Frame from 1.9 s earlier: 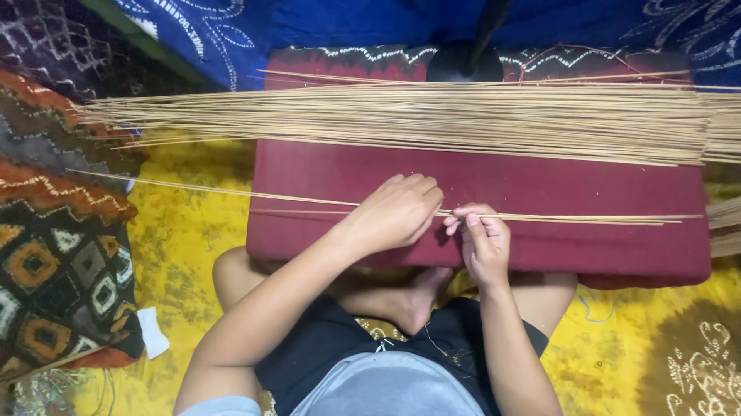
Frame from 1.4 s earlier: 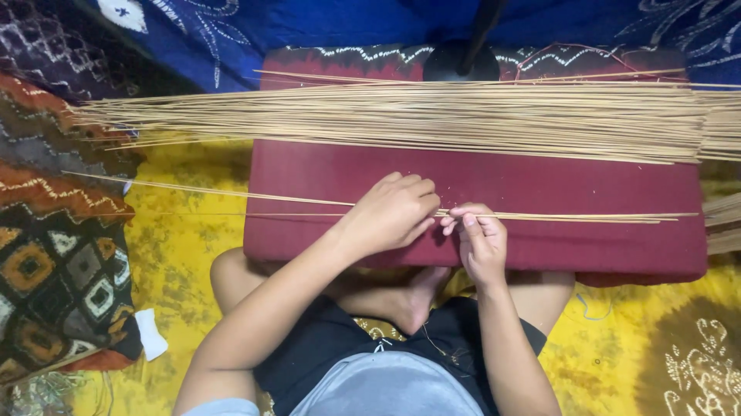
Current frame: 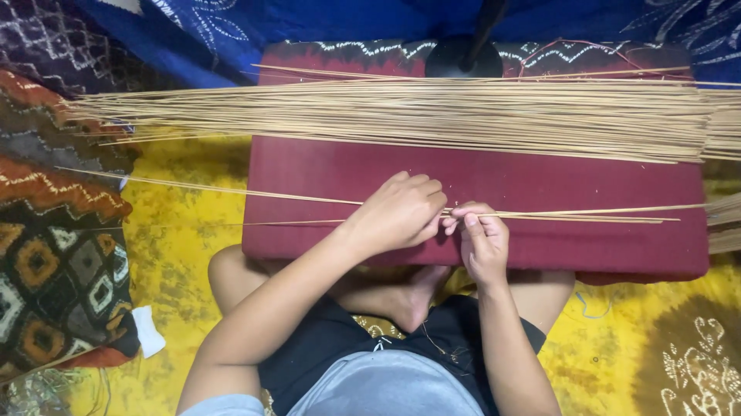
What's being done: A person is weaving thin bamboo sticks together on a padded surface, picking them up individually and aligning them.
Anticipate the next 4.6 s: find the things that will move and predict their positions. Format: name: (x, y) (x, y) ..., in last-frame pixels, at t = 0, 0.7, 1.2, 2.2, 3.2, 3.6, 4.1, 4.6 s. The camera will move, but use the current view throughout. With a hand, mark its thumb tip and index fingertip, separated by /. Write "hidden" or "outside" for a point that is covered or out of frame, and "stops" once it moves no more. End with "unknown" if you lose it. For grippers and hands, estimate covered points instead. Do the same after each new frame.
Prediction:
left hand: (438, 218)/(433, 213) (419, 201)/(414, 199) (429, 219)/(428, 201) (426, 227)/(410, 238) (422, 202)/(431, 206) (419, 199)/(428, 207) (418, 205)/(428, 210) (420, 207)/(429, 210)
right hand: (470, 214)/(453, 212) (470, 217)/(452, 212) (472, 217)/(453, 211) (474, 219)/(456, 214) (489, 206)/(470, 203) (488, 205)/(469, 206) stops

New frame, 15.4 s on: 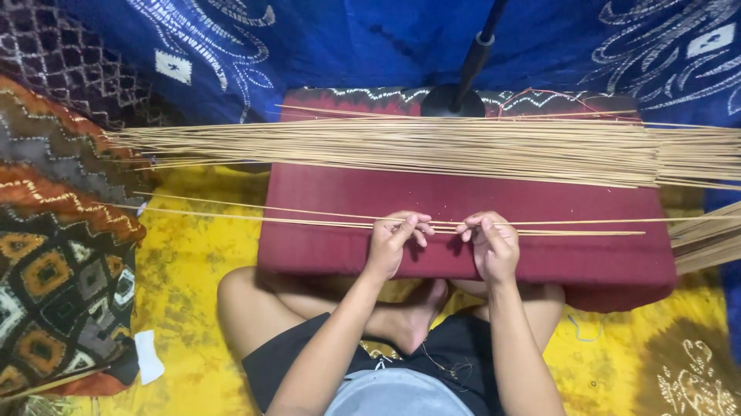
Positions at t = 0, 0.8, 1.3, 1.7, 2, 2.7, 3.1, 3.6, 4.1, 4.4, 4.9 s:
left hand: (416, 213)/(428, 216) (405, 210)/(419, 213) (423, 218)/(430, 218) (418, 218)/(426, 222) (415, 216)/(426, 219) (416, 218)/(425, 222) (415, 214)/(426, 219) (404, 212)/(415, 216) (394, 216)/(406, 221) (394, 240)/(399, 234) (386, 234)/(390, 227)
right hand: (486, 219)/(469, 221) (498, 216)/(477, 215) (480, 218)/(464, 219) (494, 214)/(477, 219) (493, 215)/(471, 216) (492, 216)/(473, 221) (492, 214)/(469, 216) (484, 216)/(461, 217) (508, 231)/(504, 224) (523, 228)/(518, 223) (515, 240)/(519, 237)

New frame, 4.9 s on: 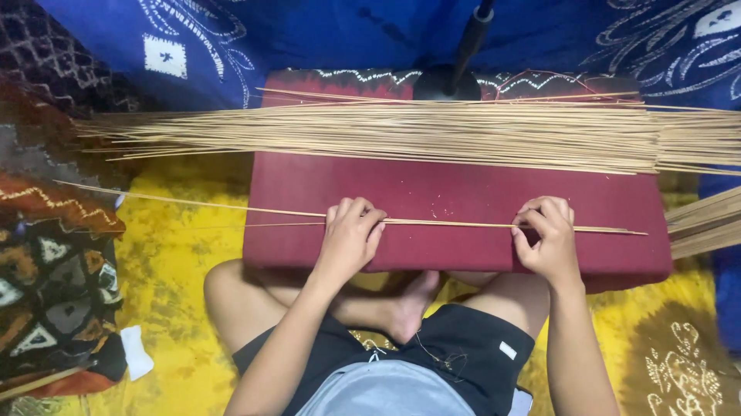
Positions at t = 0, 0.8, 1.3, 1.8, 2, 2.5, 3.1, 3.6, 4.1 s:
left hand: (380, 227)/(384, 220) (383, 226)/(386, 225) (382, 225)/(387, 227) (381, 227)/(386, 227) (381, 227)/(385, 227) (376, 225)/(382, 224) (378, 220)/(381, 207) (382, 149)/(387, 138) (377, 138)/(376, 135)
right hand: (513, 230)/(517, 227) (496, 234)/(501, 222) (487, 218)/(489, 218) (521, 215)/(523, 216) (555, 211)/(557, 214) (516, 230)/(515, 224) (519, 228)/(518, 214) (487, 151)/(487, 143) (501, 140)/(502, 138)

